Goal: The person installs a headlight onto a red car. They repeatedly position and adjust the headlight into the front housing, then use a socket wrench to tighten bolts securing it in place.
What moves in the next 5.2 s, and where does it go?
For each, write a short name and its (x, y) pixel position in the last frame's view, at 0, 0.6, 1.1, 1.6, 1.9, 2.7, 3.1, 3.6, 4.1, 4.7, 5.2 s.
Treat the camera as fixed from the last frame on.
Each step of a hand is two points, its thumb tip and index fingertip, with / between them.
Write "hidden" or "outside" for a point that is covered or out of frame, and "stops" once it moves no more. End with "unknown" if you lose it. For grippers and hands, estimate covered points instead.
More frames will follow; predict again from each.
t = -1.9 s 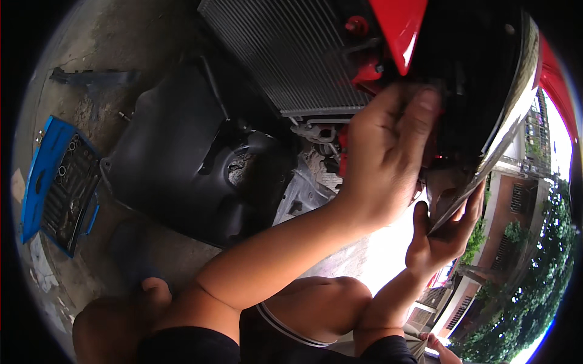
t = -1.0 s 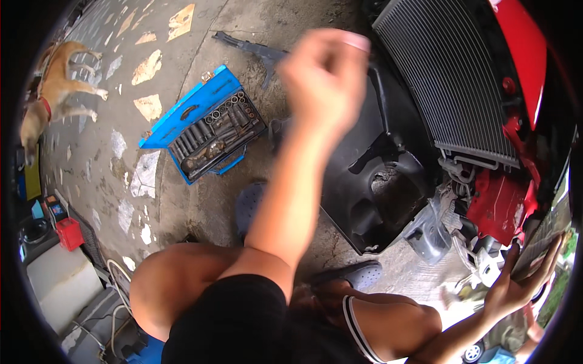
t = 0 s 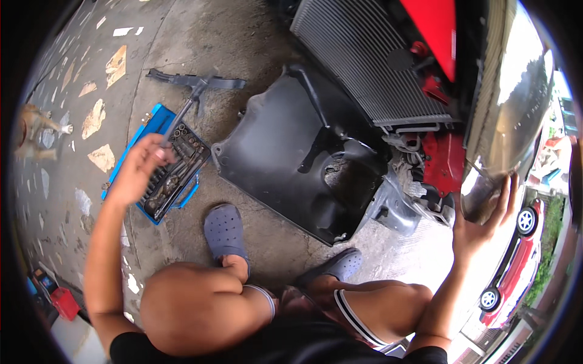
smoked headlight assembly: (506, 114) (487, 159) stops
metal ratchet wrench: hidden hidden hidden (207, 223) (232, 194) (296, 211) (309, 201) (332, 196) (282, 230) (254, 220) (252, 222)
chrome extension bar: (178, 120) (245, 121) (205, 133) (142, 158) (169, 165) (284, 172) (271, 152) (255, 127) (239, 101) (199, 182) (175, 200)
dark deep socket: (198, 91) hidden hidden (88, 139) (104, 136) (229, 174) (419, 117) (421, 113) (169, 45) (134, 152) (94, 162)
left hand: (165, 153)/(169, 143) (243, 129)/(248, 115) (236, 176)/(234, 172) (104, 128)/(120, 160) (115, 128)/(137, 167) (337, 195)/(313, 182) (420, 129)/(407, 119) (416, 131)/(409, 115) (187, 53)/(214, 49) (129, 158)/(144, 167) (92, 170)/(111, 183)
right hand: (461, 192)/(510, 176) (242, 213)/(243, 196) (245, 188)/(243, 180) (208, 218)/(197, 230) (246, 181)/(224, 216) (326, 161)/(300, 186) (328, 160)/(319, 157) (351, 148)/(332, 151) (303, 145)/(286, 155) (266, 182)/(245, 169) (273, 191)/(245, 182)

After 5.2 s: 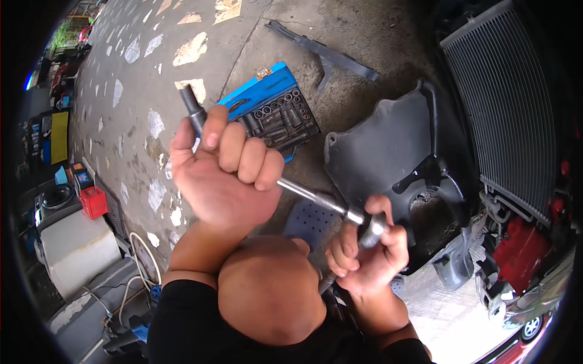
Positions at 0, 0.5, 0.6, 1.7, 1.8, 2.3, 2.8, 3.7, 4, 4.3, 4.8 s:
metal ratchet wrench: (360, 244) (395, 217) (397, 219) (425, 214) (425, 215) (474, 225) (475, 259) (498, 246) (524, 213) (522, 222) (471, 263)
chrome extension bar: (282, 182) (269, 122) (269, 122) hidden hidden hidden hidden hidden hidden hidden hidden
dark deep socket: (193, 106) hidden hidden (417, 194) (421, 195) (475, 214) (547, 228) (544, 239) (545, 232) (540, 243) (539, 249)
left hand: (187, 114)/(211, 141) (247, 115)/(250, 105) (240, 129)/(245, 111) (400, 202)/(417, 185) (407, 204)/(424, 188) (479, 222)/(498, 206) (535, 233)/(531, 225) (534, 223)/(529, 221) (538, 207)/(542, 210) (535, 221)/(537, 214) (542, 224)/(531, 246)
right hand: (393, 222)/(373, 202) (416, 207)/(398, 180) (417, 208)/(401, 184) (446, 214)/(440, 182) (448, 214)/(442, 183) (495, 218)/(476, 188) (526, 237)/(530, 212) (537, 252)/(540, 219) (533, 315)/(555, 245) (523, 332)/(546, 273) (525, 330)/(546, 284)

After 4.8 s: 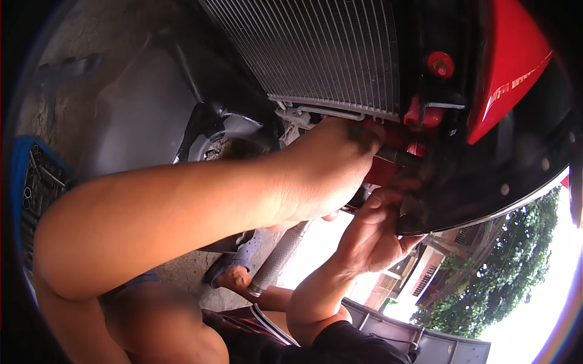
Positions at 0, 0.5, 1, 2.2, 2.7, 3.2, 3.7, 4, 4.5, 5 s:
smoked headlight assembly: (492, 177) (487, 188) (492, 194) (499, 164) (493, 167) (496, 164) (496, 162) (495, 162) (474, 184) (474, 184)
metal ratchet wrench: (305, 218) (329, 199) (344, 179) (369, 168) (371, 188) (358, 211) (352, 202) (306, 216) (147, 255) (86, 249)
dark deep socket: (401, 157) (401, 162) (394, 167) (374, 215) (374, 216) (358, 238) (358, 238) (355, 226) (168, 272) (97, 244)
left hand: (393, 129)/(383, 155) (388, 141)/(376, 144) (375, 174)/(359, 134) (405, 173)/(412, 163) (413, 161)/(415, 167) (425, 167)/(413, 167) (411, 146)/(412, 166) (359, 142)/(360, 194) (170, 233)/(165, 248) (81, 224)/(88, 237)
right hand: (433, 229)/(430, 177) (428, 230)/(427, 175) (424, 231)/(425, 176) (433, 243)/(423, 177) (435, 245)/(425, 182) (433, 238)/(427, 184) (433, 238)/(415, 170) (430, 245)/(420, 173) (409, 192)/(411, 133) (361, 169)/(363, 138)

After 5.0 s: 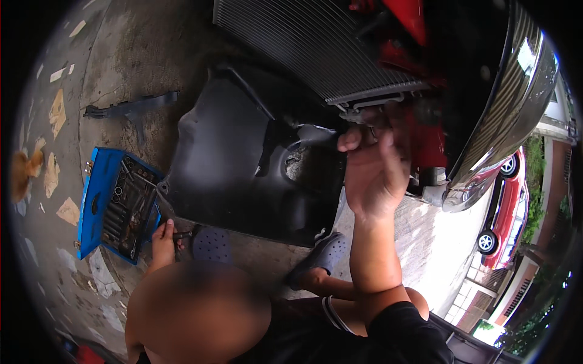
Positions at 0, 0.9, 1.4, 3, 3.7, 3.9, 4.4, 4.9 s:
metal ratchet wrench: (173, 238) (184, 257) stops
bolt with round washer: hidden (422, 106) (426, 107) (426, 105) (428, 108) (421, 108) (272, 157) (247, 163)
left hand: (171, 220)/(176, 231) (217, 193)/(207, 171) (211, 209)/(202, 188) (200, 218)/(195, 197) (200, 219)/(194, 201) (199, 220)/(194, 200) (200, 220)/(195, 202) (214, 203)/(211, 183)
right hand: (392, 138)/(390, 110) (428, 141)/(416, 88) (434, 131)/(430, 81) (434, 118)/(427, 71) (437, 127)/(424, 77) (426, 121)/(415, 81) (269, 160)/(269, 150) (249, 175)/(248, 158)

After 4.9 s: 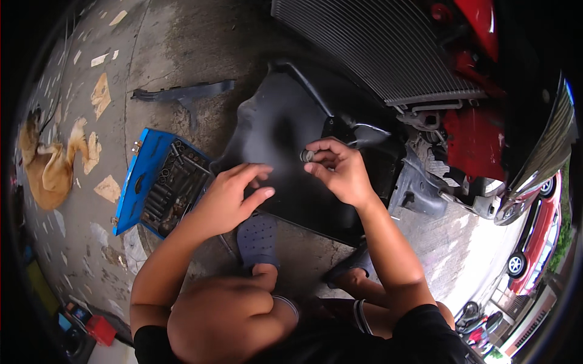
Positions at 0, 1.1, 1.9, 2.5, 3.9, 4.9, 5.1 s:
smoked headlight assembly: (537, 146) (537, 146) (537, 146) (537, 146) (520, 52) (529, 79) (507, 60)
bolt with round washer: (307, 156) (288, 203) (281, 170) (305, 168) hidden hidden hidden
left hand: (271, 192)/(270, 173) (272, 208)/(286, 183) (276, 180)/(285, 159) (279, 181)/(279, 167) unknown
right hand: (308, 168)/(308, 151) (288, 221)/(291, 191) (321, 203)/(320, 173) (467, 226)/(449, 227) (521, 193)/(513, 187) (523, 181)/(522, 167) (527, 179)/(521, 159)

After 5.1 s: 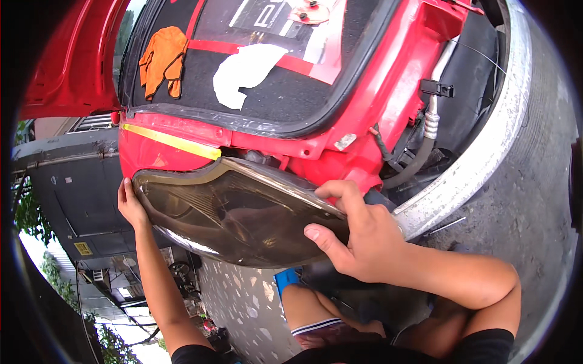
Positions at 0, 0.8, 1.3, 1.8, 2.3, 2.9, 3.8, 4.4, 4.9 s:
smoked headlight assembly: (239, 214) (220, 228) (240, 217) (237, 212) (235, 220) (249, 215) (256, 225) (235, 224) (234, 234)
left hand: (125, 180)/(126, 175) (121, 189)/(123, 183) (126, 183)/(127, 177) (134, 171)/(132, 168) (229, 170)/(203, 131) (186, 123)/(215, 151) (128, 162)/(161, 145) (252, 246)/(213, 253) (230, 255)/(221, 260)
right hand: (311, 232)/(325, 193) (309, 252)/(311, 210) (310, 239)/(326, 192) (317, 223)/(324, 179) (313, 213)/(317, 171) (452, 164)/(468, 149) (464, 168)/(474, 158) (462, 153)/(480, 154) (459, 155)/(478, 153)

